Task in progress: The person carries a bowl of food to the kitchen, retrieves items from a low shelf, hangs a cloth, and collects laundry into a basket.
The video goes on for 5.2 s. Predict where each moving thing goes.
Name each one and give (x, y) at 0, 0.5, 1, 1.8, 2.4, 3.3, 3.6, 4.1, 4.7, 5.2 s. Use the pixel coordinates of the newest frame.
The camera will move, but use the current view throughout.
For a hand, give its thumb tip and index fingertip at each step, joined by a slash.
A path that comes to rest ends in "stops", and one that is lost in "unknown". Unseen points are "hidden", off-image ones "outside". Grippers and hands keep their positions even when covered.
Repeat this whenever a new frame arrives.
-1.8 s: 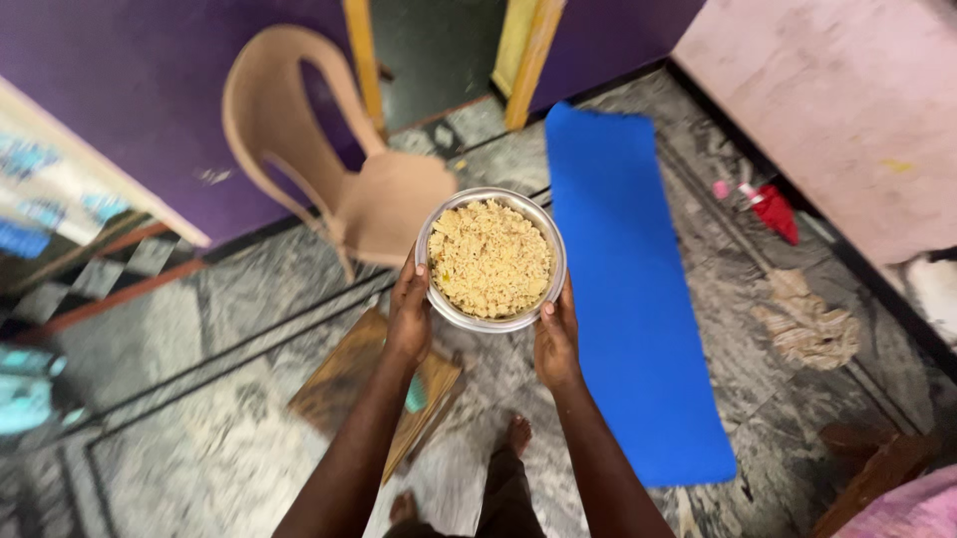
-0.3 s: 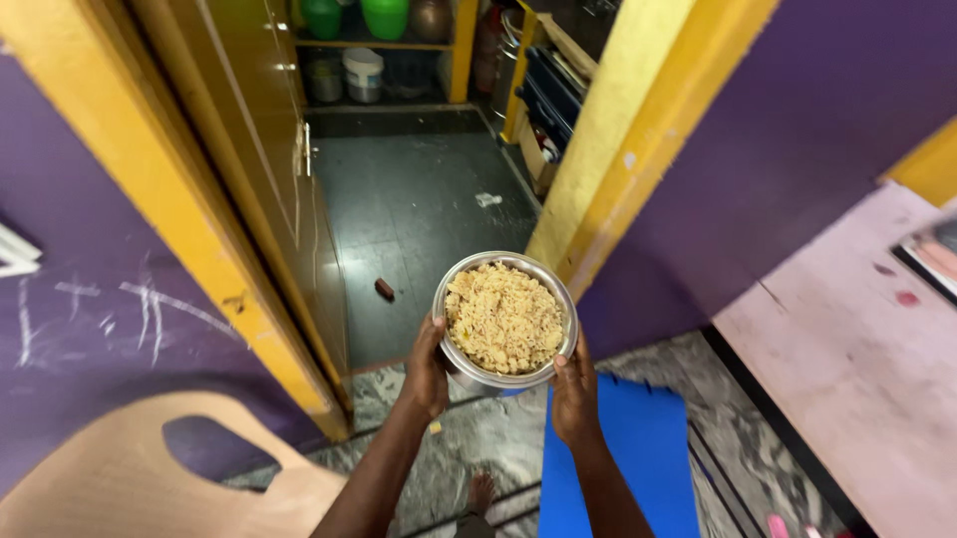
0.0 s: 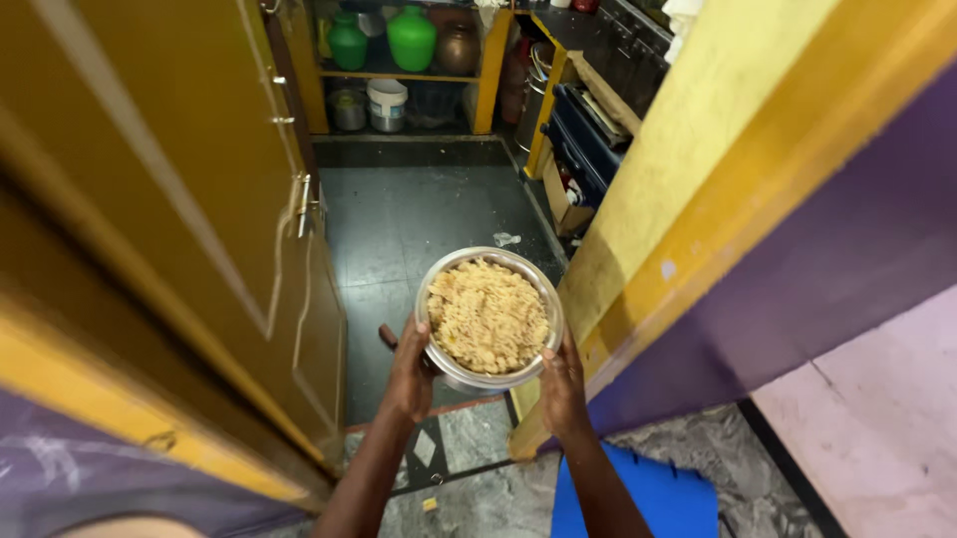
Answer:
steel bowl of rice: (489, 318) (472, 112) (473, 11) outside outside outside outside outside outside outside
left hand: (420, 323)/(428, 301) (428, 139)/(438, 142) (441, 38)/(451, 47) outside outside outside/(596, 11) (601, 8)/(604, 24) (610, 17)/(613, 32) outside outside
right hand: (548, 353)/(554, 315) (517, 159)/(521, 145) (504, 56)/(511, 51) outside outside outside outside/(620, 3) (618, 9)/(630, 15) (628, 8)/(641, 14) (633, 0)/outside

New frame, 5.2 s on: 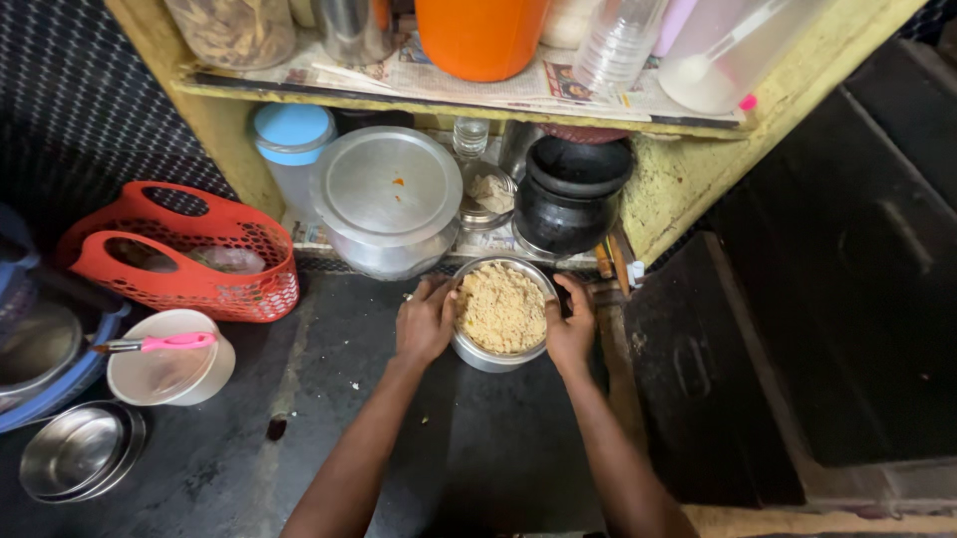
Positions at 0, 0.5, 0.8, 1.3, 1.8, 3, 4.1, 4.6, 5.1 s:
steel bowl of rice: (501, 312) (496, 351) stops
flat aluminium lid: (387, 182) (387, 179) (386, 172) (511, 251) (506, 297) (527, 280) (403, 188) (377, 180) (378, 179)
shiny steel plate: hidden hidden hidden (391, 178) (391, 178) (391, 179) (240, 294) (262, 315) (436, 333)
left hand: (452, 293)/(455, 279) (332, 220)/(337, 227) (333, 211)/(325, 208) (456, 298)/(447, 288) (457, 337)/(448, 331) (419, 253)/(417, 221) (171, 342)/(185, 321) (216, 350)/(218, 334) (380, 334)/(380, 312)
right hand: (550, 300)/(557, 279) (446, 203)/(451, 198) (449, 198)/(457, 189) (568, 297)/(575, 285) (556, 333)/(560, 322) (583, 321)/(587, 313) (463, 214)/(472, 205) (448, 231)/(458, 226) (547, 314)/(541, 310)

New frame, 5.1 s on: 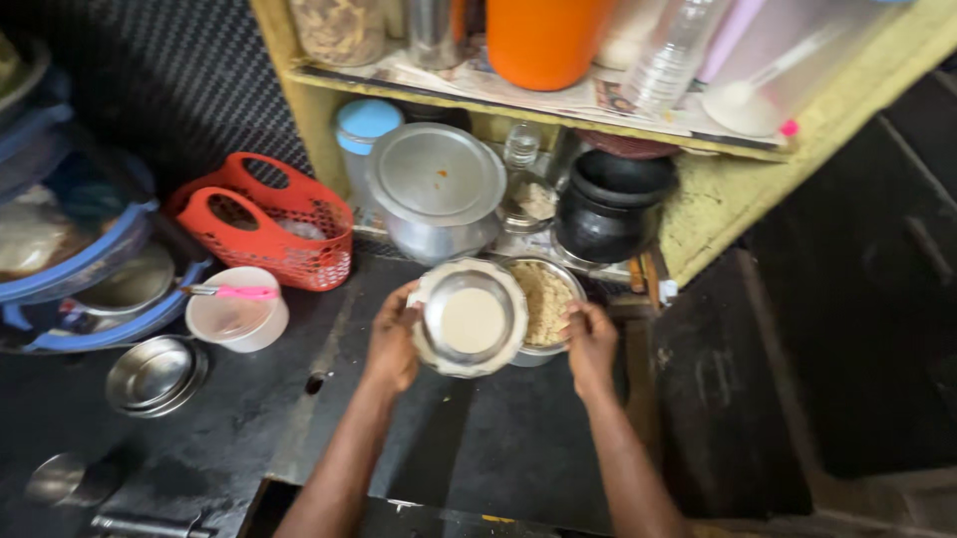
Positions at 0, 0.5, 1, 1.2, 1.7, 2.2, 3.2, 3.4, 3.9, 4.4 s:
steel bowl of rice: (544, 312) (544, 312) (535, 344) (532, 345) (527, 346) (516, 354) (505, 363) stops
shiny steel plate: (468, 317) (533, 300) (531, 303) (531, 302) (531, 302) (525, 311) (518, 320) stops
left hand: (418, 306)/(421, 287) (490, 291)/(486, 275) (483, 291)/(472, 282) (486, 304)/(480, 296) (485, 306)/(482, 299) (474, 319)/(477, 311) (440, 307)/(436, 294) (430, 298)/(420, 284) (375, 233)/(361, 215) (393, 253)/(379, 221)
right hand: (573, 310)/(567, 306) (579, 309)/(579, 303) (581, 311)/(591, 304) (577, 327)/(579, 321) (573, 329)/(574, 323) (568, 333)/(572, 324) (585, 333)/(589, 324) (590, 321)/(596, 311) (498, 265)/(512, 244) (414, 240)/(478, 203)

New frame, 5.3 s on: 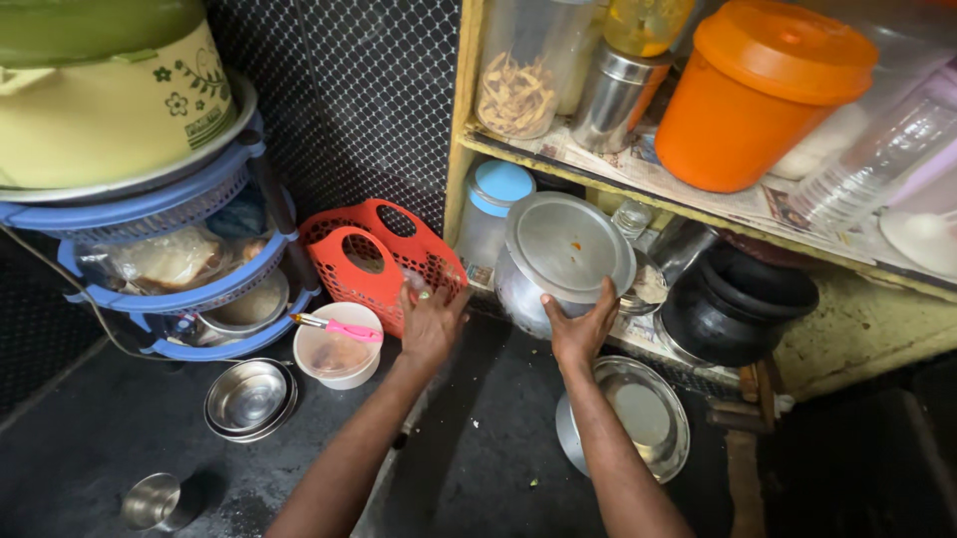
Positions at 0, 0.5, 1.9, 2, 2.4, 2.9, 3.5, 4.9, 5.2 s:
flat aluminium lid: (570, 245) (569, 245) (582, 261) (583, 259) (587, 261) (575, 255) (535, 223) (582, 254) (582, 254)
large aluminium pot: (543, 297) (544, 299) (549, 303) (550, 304) (555, 305) (546, 304) (512, 277) (551, 314) (551, 314)
empty clear container with blue lid: (492, 212) (492, 212) (485, 219) (485, 218) (489, 213) (450, 230) (421, 251) (711, 310) (862, 277)
left hand: (462, 313)/(462, 285) (439, 327)/(426, 303) (503, 247)/(471, 216) (503, 249)/(472, 216) (518, 231)/(479, 194) (493, 257)/(425, 222) (457, 294)/(384, 248) (723, 331)/(668, 219) (779, 345)/(771, 253)
right hand: (543, 299)/(610, 278) (549, 300)/(611, 277) (587, 311)/(633, 283) (588, 307)/(634, 279) (580, 308)/(635, 284) (559, 310)/(618, 279) (503, 271)/(569, 251) (673, 398)/(779, 341) (804, 370)/(952, 329)

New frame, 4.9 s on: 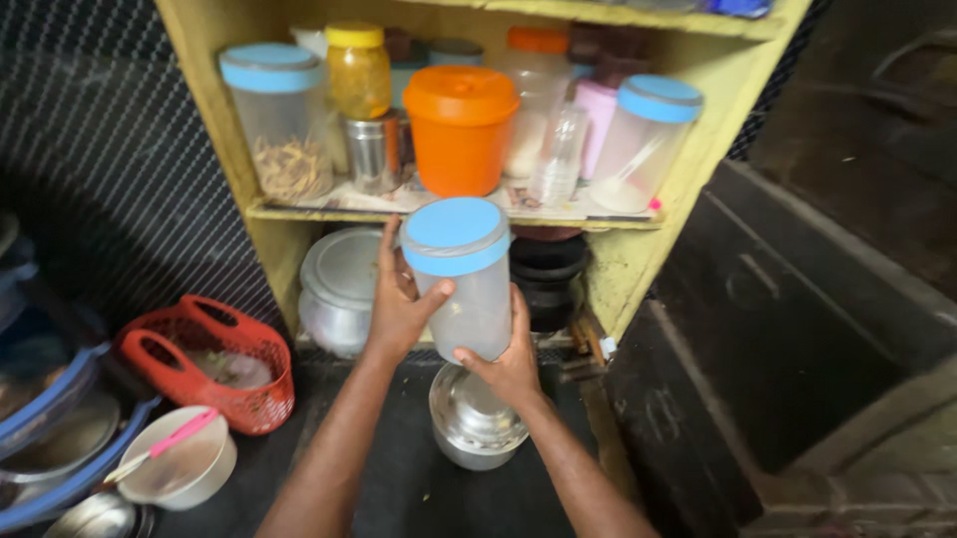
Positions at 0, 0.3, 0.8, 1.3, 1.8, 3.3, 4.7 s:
empty clear container with blue lid: (461, 278) (530, 222) (494, 128) outside outside outside hidden
left hand: (452, 286)/(396, 222) (497, 284)/(474, 225) (452, 248)/(423, 183) (384, 69)/outside outside outside (437, 140)/(386, 52)
right hand: (454, 353)/(513, 284) (510, 293)/(580, 236) (469, 215)/(538, 149) outside outside outside (542, 178)/(567, 134)

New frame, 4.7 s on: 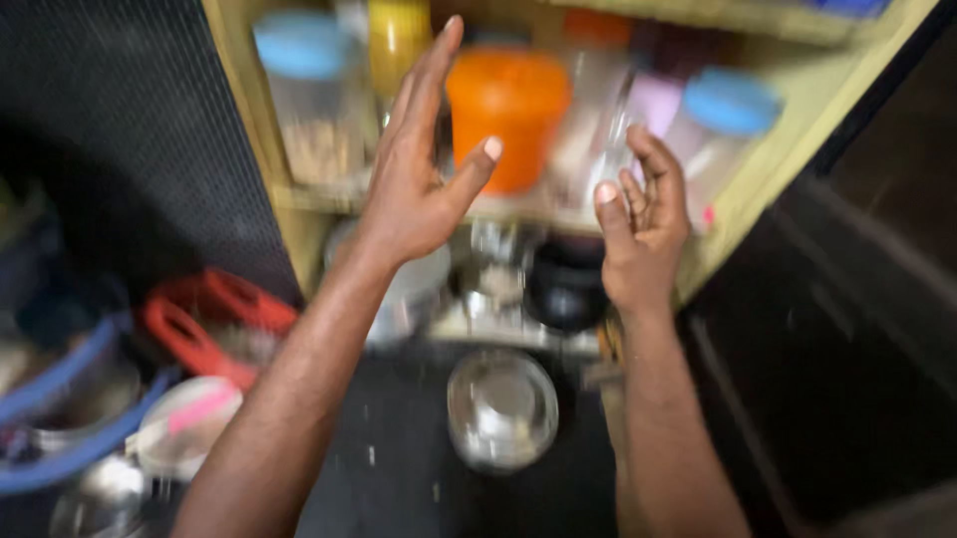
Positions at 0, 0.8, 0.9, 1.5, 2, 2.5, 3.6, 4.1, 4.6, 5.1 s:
steel bowl of rice: (501, 441) (501, 452) (503, 452) (529, 429) (521, 425) (521, 425) hidden hidden hidden hidden
shiny steel plate: (502, 405) (499, 402) (501, 402) (529, 387) (534, 385) (534, 385) hidden hidden hidden hidden
left hand: (492, 144)/(445, 39) (453, 419)/(457, 424) (455, 419)/(459, 428) (486, 405)/(489, 413) (458, 417)/(463, 409) (474, 475)/(483, 468) outside outside outside outside
right hand: (602, 193)/(638, 144) (546, 438)/(544, 434) (546, 437)/(546, 434) (572, 421)/(572, 417) (568, 423)/(584, 405) (587, 517)/(601, 496) outside unknown

